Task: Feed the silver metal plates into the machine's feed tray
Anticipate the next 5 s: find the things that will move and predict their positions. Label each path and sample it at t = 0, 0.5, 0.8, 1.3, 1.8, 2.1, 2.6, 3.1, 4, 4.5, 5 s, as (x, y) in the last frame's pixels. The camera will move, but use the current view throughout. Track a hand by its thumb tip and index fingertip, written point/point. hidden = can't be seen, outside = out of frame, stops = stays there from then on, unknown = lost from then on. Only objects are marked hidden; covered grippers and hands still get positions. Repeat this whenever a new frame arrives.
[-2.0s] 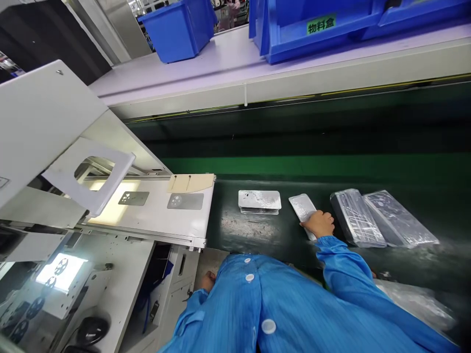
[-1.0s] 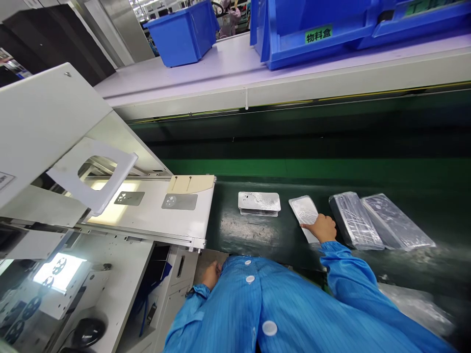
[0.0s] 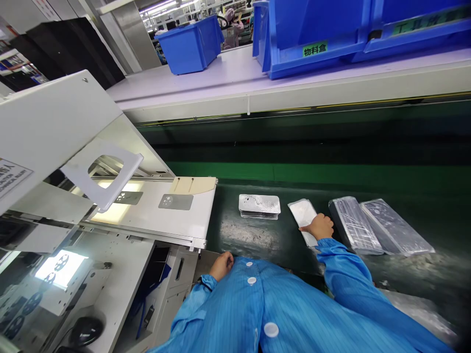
stack of silver metal plates: (305, 219) (295, 225) (251, 226) (242, 225) (240, 228) (242, 226) (242, 222) (241, 222) (242, 218) (246, 218) (250, 216)
clear plastic wrapper: (305, 219) (295, 225) (251, 226) (242, 225) (240, 227) (242, 226) (242, 221) (241, 219) (241, 213) stops
left hand: (231, 265)/(232, 263) (248, 249)/(248, 237) (250, 229)/(252, 225) (243, 229)/(244, 225) (247, 235)/(241, 221) (247, 234)/(242, 220) (248, 230)/(244, 220) (248, 230)/(243, 220) (247, 230)/(244, 219) (247, 227)/(247, 222) (248, 227)/(248, 220)
right hand: (298, 227)/(315, 216) (291, 226)/(291, 223) (249, 228)/(249, 225) (244, 224)/(243, 225) (247, 223)/(241, 225) (247, 220)/(240, 222) (244, 215)/(240, 218) (242, 216)/(242, 219) (245, 217)/(244, 221) (247, 211)/(246, 211) (249, 208)/(248, 209)

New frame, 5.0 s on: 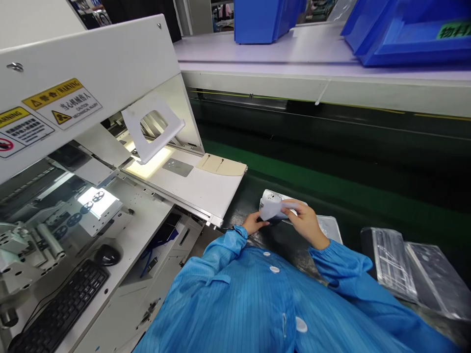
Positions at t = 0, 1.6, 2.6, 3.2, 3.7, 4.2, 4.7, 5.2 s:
stack of silver metal plates: (274, 215) (284, 239) (254, 231) (231, 233) (210, 231) (189, 234) (188, 230) (193, 224)
silver metal plate: (283, 200) (283, 200) (283, 200) (286, 204) (220, 184) (199, 178) (198, 175) (191, 173)
left hand: (269, 224)/(270, 217) (293, 245)/(285, 241) (255, 233)/(252, 215) (227, 226)/(233, 214) (206, 226)/(212, 212) (185, 228)/(191, 218) (183, 225)/(189, 212) (188, 220)/(198, 209)

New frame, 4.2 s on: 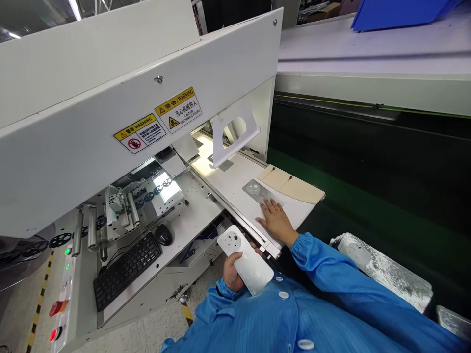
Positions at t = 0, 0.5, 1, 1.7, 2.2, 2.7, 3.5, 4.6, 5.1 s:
stack of silver metal plates: (245, 260) (243, 255) (251, 251) (309, 273) (303, 280) (299, 300) (298, 297) (279, 285) (277, 281)
silver metal plate: hidden hidden hidden hidden (334, 293) (324, 294) (313, 281) (299, 273) (295, 268)
left hand: (242, 252)/(247, 240) (240, 246)/(245, 232) (248, 245)/(258, 234) (305, 262)/(323, 263) (319, 279)/(306, 253) (309, 290)/(300, 269) (313, 294)/(303, 269) (287, 279)/(282, 260) (285, 276)/(279, 254)
right hand: (257, 218)/(260, 204) (259, 212)/(261, 200) (269, 222)/(266, 215) (338, 294)/(321, 283) (344, 320)/(340, 319) (343, 304)/(339, 286) (319, 305)/(319, 277) (304, 292)/(303, 269) (300, 288)/(299, 265)

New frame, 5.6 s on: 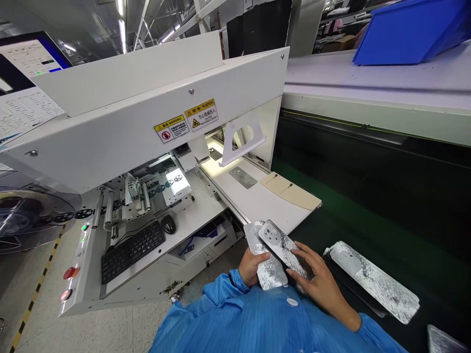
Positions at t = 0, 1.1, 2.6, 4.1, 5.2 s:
stack of silver metal plates: (266, 258) (256, 252) (258, 251) (368, 276) (369, 276)
silver metal plate: (286, 250) (273, 204) (276, 200) stops
stack of silver metal plates: (449, 341) (449, 341) (449, 341) (449, 341) outside
clear plastic wrapper: (449, 341) (449, 341) (449, 341) (449, 341) outside
left hand: (273, 254)/(270, 240) (263, 250)/(263, 240) (258, 240)/(266, 239) (345, 283)/(365, 269) outside/(368, 343)
right hand: (288, 268)/(290, 251) (277, 216)/(279, 208) (274, 231)/(273, 224) (392, 309)/(384, 284) outside

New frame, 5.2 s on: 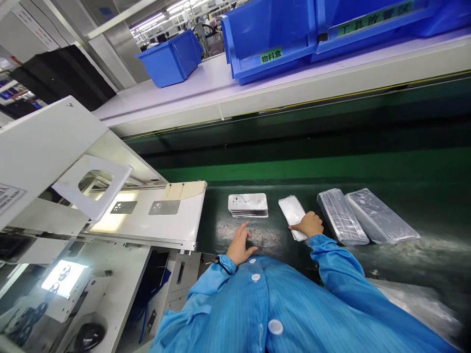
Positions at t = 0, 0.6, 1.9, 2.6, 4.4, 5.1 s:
stack of silver metal plates: (294, 216) (278, 217) (227, 231) (230, 227) (246, 256) (245, 237)
clear plastic wrapper: (294, 216) (278, 217) (227, 231) (232, 212) hidden hidden
left hand: (255, 250)/(252, 240) (259, 237)/(256, 221) (229, 239)/(226, 226) (231, 234)/(229, 228) (258, 256)/(253, 253) (240, 244)/(241, 237)
right hand: (289, 227)/(306, 215) (277, 224)/(274, 221) (219, 227)/(217, 229) (225, 203)/(227, 203) unknown

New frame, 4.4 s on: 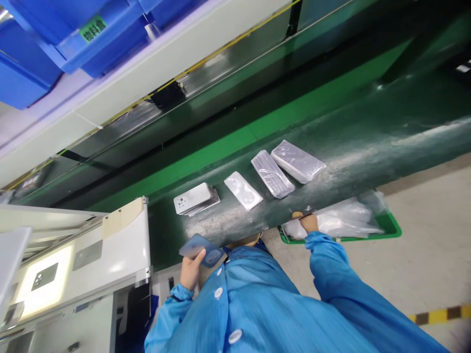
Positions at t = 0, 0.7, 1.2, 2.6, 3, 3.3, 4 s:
stack of silver metal plates: (202, 251) (172, 245) (110, 273) (95, 304) (95, 303) (94, 303) (105, 275)
silver metal plate: hidden hidden hidden (89, 256) (87, 254) (86, 253) (62, 264)
left hand: (204, 249)/(204, 246) (175, 251)/(176, 243) (101, 284)/(115, 259) (74, 314)/(99, 287) (76, 311)/(98, 288) (76, 311)/(99, 287) (90, 282)/(107, 259)

